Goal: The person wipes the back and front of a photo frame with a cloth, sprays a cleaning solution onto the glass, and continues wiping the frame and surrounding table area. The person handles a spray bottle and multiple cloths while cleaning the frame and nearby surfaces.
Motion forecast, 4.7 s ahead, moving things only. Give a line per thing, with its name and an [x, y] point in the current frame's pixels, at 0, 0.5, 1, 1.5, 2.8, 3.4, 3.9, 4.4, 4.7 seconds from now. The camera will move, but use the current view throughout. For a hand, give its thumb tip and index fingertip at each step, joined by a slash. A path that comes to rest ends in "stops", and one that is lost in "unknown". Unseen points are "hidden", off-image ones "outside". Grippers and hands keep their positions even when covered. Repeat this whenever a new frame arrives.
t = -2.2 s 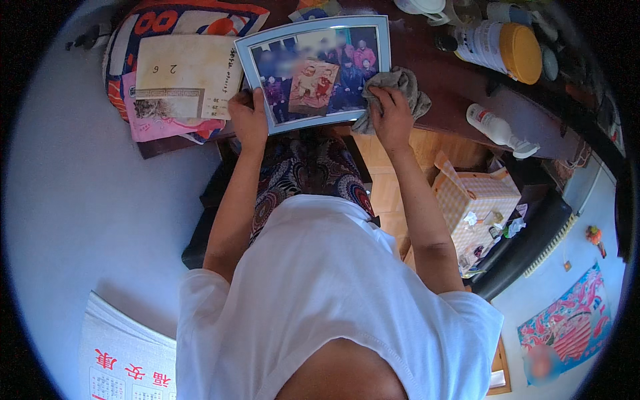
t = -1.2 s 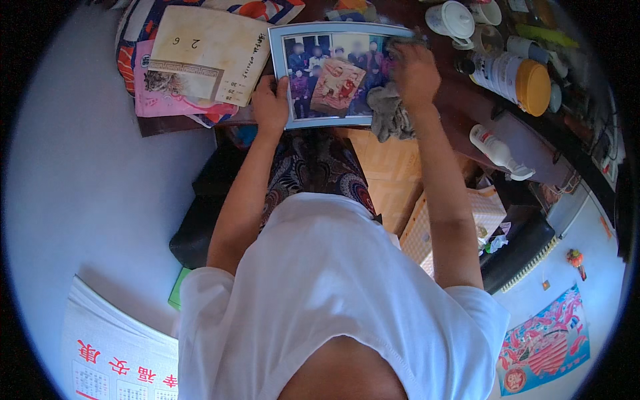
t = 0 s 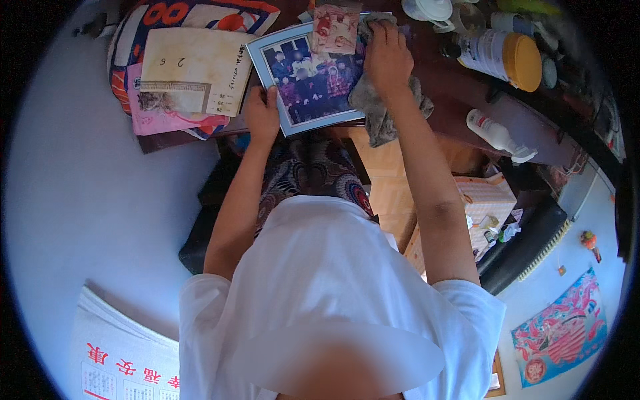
light blue photo frame with group portrait: [318, 74] [320, 74] [332, 70] [338, 72] [337, 72] [336, 73] [337, 71] [329, 73] [327, 73]
grey cloth: [380, 105] [383, 103] [376, 110] [367, 103] [366, 107] [388, 107] [374, 106] [401, 104] [383, 101]
left hand: [273, 87]/[268, 95] [272, 86]/[270, 92] [276, 88]/[276, 85] [276, 89]/[280, 85] [278, 88]/[282, 86] [282, 88]/[285, 87] [279, 88]/[281, 84] [272, 86]/[275, 84] [273, 85]/[275, 84]
right hand: [376, 46]/[375, 28] [372, 48]/[376, 29] [319, 114]/[312, 95] [303, 108]/[293, 92] [294, 94]/[288, 81] [391, 96]/[390, 83] [288, 75]/[282, 60] [357, 123]/[351, 110] [390, 69]/[392, 54]

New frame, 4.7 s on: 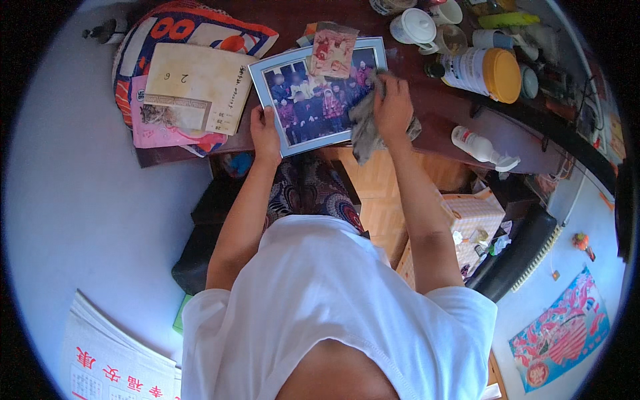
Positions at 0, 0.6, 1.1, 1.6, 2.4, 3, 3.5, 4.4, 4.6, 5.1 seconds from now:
grey cloth: [372, 122] [374, 133] [375, 105] [376, 150] [381, 143] [308, 105] [298, 113] [309, 109] [316, 109] [310, 112]
small reddish photograph: [332, 52] [332, 50] [330, 49] [332, 50] [334, 49] [341, 42] [344, 50] [356, 44] [365, 46] [365, 49]
left hand: [270, 105]/[271, 105] [274, 103]/[275, 104] [274, 102]/[274, 103] [274, 101]/[275, 103] [273, 101]/[274, 104] [283, 106]/[278, 100] [289, 107]/[283, 101] stops
right hand: [379, 91]/[381, 77] [393, 123]/[391, 109] [378, 52]/[379, 40] [395, 143]/[395, 132] [392, 135]/[397, 129] [306, 66]/[311, 55] [289, 66]/[282, 53] [313, 64]/[301, 48] [322, 60]/[314, 43] [310, 66]/[304, 48]

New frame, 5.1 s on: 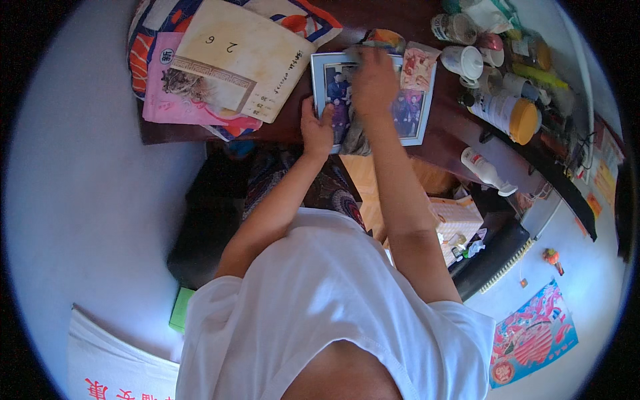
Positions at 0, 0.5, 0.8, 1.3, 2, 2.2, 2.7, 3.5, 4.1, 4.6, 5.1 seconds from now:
grey cloth: [355, 115] [331, 91] [317, 69] [367, 119] [353, 100] [378, 110] [372, 90] [355, 111] [367, 101] [358, 116] [381, 105]
left hand: [332, 106]/[323, 98] [329, 106]/[323, 96] [328, 106]/[321, 94] [327, 104]/[320, 95] [325, 102]/[318, 95] [326, 102]/[319, 95] [326, 102]/[319, 94] [323, 102]/[316, 94] [322, 102]/[316, 94] [312, 96]/[318, 94] [310, 95]/[315, 93]
right hand: [365, 69]/[364, 50] [336, 76]/[334, 54] [325, 82]/[317, 62] [378, 107]/[388, 93] [356, 116]/[357, 99] [375, 110]/[381, 94] [358, 109]/[361, 89] [356, 131]/[351, 114] [363, 121]/[362, 102] [332, 120]/[330, 103] [373, 118]/[376, 100]

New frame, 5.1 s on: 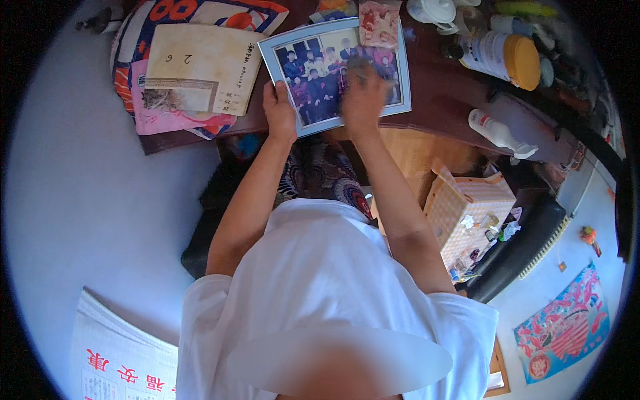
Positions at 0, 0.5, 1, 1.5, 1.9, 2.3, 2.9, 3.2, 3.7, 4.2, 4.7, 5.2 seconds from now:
light blue photo frame with group portrait: [337, 74] [336, 74] [338, 73] [337, 71] [335, 73] [336, 73] [335, 73] [337, 71] [335, 74] [290, 79] [204, 53] [206, 51]
grey cloth: [356, 76] [386, 105] [315, 77] [303, 108] [389, 118] [348, 115] [386, 112] [307, 113] [439, 167] [462, 109] [442, 96] [442, 96]
small reddish photograph: [379, 23] [379, 24] [380, 24] [378, 25] [376, 24] [372, 26] [372, 26] [372, 24] [376, 19] [330, 4] outside outside
blue and multicolored patterned cloth: [334, 9] [334, 9] [334, 9] [334, 9] [334, 9] [334, 9] [334, 9] [334, 9] [334, 9] [334, 9] [335, 27] [385, 68]
left hand: [278, 82]/[285, 80] [279, 81]/[284, 80] [278, 79]/[286, 79] [277, 78]/[284, 77] [275, 77]/[282, 77] [275, 78]/[282, 78] [276, 77]/[283, 77] [275, 75]/[283, 76] [279, 69]/[285, 70] [231, 86]/[230, 84] [151, 77]/[146, 73] [141, 80]/[140, 73]
right hand: [351, 91]/[350, 72] [386, 107]/[386, 86] [315, 90]/[311, 73] [308, 130]/[298, 113] [398, 120]/[393, 103] [357, 126]/[355, 112] [391, 109]/[393, 101] [315, 131]/[310, 120] [547, 167]/[537, 131] [539, 115]/[532, 103] [347, 58]/[354, 32] [415, 65]/[394, 49]

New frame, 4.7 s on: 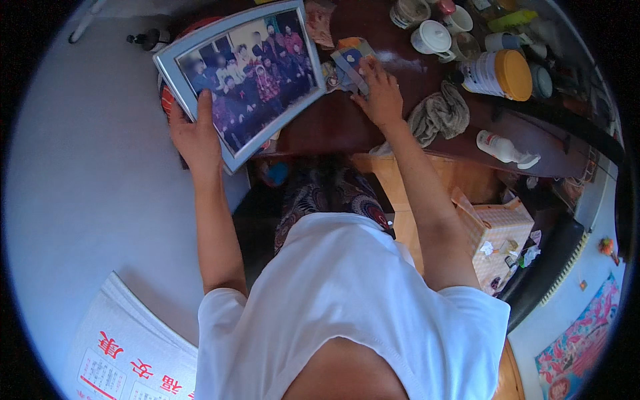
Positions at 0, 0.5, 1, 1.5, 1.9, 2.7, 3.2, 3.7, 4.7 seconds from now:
light blue photo frame with group portrait: [246, 82] [248, 80] [304, 97] [310, 111] [310, 107] [324, 132] [332, 139] [327, 110] [301, 74]
blue and multicolored patterned cloth: [350, 64] [391, 96] [385, 63] [401, 71] [425, 86] [405, 104] [378, 78] [364, 112] [340, 130]
left hand: [204, 95]/[198, 92] [196, 96]/[194, 91] [263, 101]/[255, 92] [249, 117]/[244, 106] [251, 116]/[236, 95] [302, 134]/[290, 106] [306, 135]/[295, 115] [283, 87]/[283, 78] [219, 69]/[234, 60]
right hand: [362, 91]/[367, 68] [415, 92]/[398, 80] [344, 39]/[371, 17] [390, 55]/[395, 41] [409, 67]/[399, 61] [354, 86]/[383, 63] [346, 45]/[363, 34] [308, 85]/[329, 68] [258, 164]/[259, 138]

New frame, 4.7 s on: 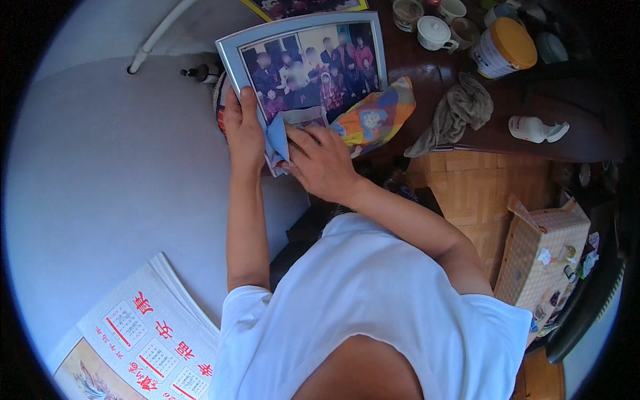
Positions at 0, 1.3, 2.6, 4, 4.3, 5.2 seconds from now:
light blue photo frame with group portrait: [307, 85] [302, 94] [315, 106] [315, 113] [320, 116] [285, 143]
blue and multicolored patterned cloth: [348, 124] [418, 130] [411, 132] [374, 125] [373, 108] [398, 84]
left hand: [245, 89]/[257, 82] [216, 115]/[233, 107] [242, 119]/[253, 115] [258, 112]/[266, 106] [267, 116]/[273, 112] [233, 162]/[241, 158]
right hand: [286, 157]/[285, 138] [439, 101]/[430, 94] [416, 107]/[413, 103] [331, 144]/[321, 129] [358, 123]/[354, 109] [385, 57]/[384, 45]

